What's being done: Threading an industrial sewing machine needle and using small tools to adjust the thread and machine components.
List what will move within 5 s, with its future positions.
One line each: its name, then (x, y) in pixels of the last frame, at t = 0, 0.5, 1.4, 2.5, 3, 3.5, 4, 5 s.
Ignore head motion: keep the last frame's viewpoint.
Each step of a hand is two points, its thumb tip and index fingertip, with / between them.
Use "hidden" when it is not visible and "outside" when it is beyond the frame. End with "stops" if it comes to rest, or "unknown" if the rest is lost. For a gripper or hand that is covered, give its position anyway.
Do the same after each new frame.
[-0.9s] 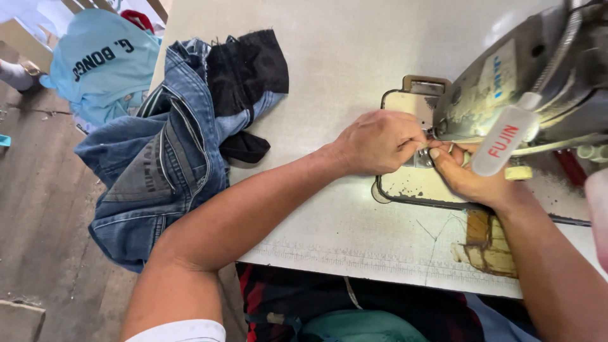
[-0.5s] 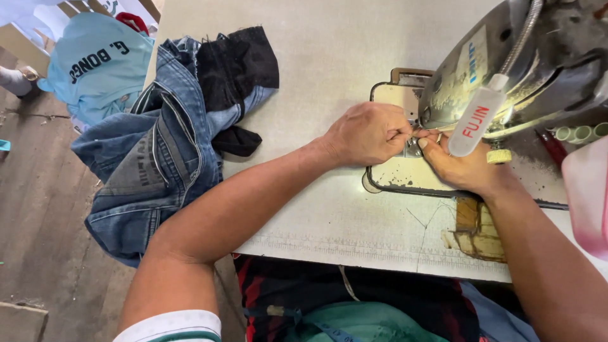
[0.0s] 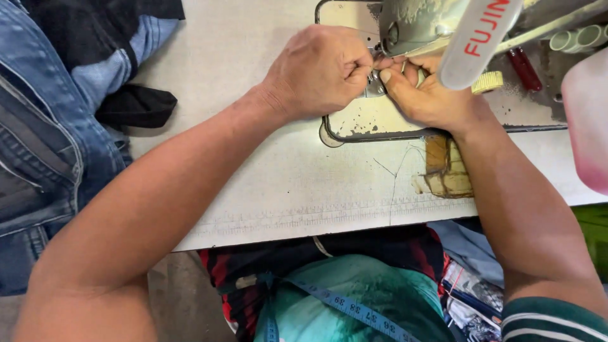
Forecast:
right hand: (393, 66)/(384, 61) (392, 71)/(400, 86) (391, 72)/(403, 87) (414, 58)/(399, 46) (409, 60)/(398, 52) (419, 58)/(412, 46) (387, 75)/(392, 84) (387, 74)/(404, 92)

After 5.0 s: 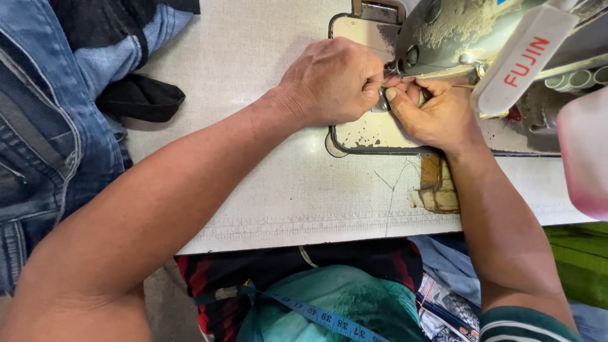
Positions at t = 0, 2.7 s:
left hand: (360, 77)/(358, 97) (375, 87)/(381, 98)
right hand: (392, 92)/(406, 110) (402, 101)/(416, 99)

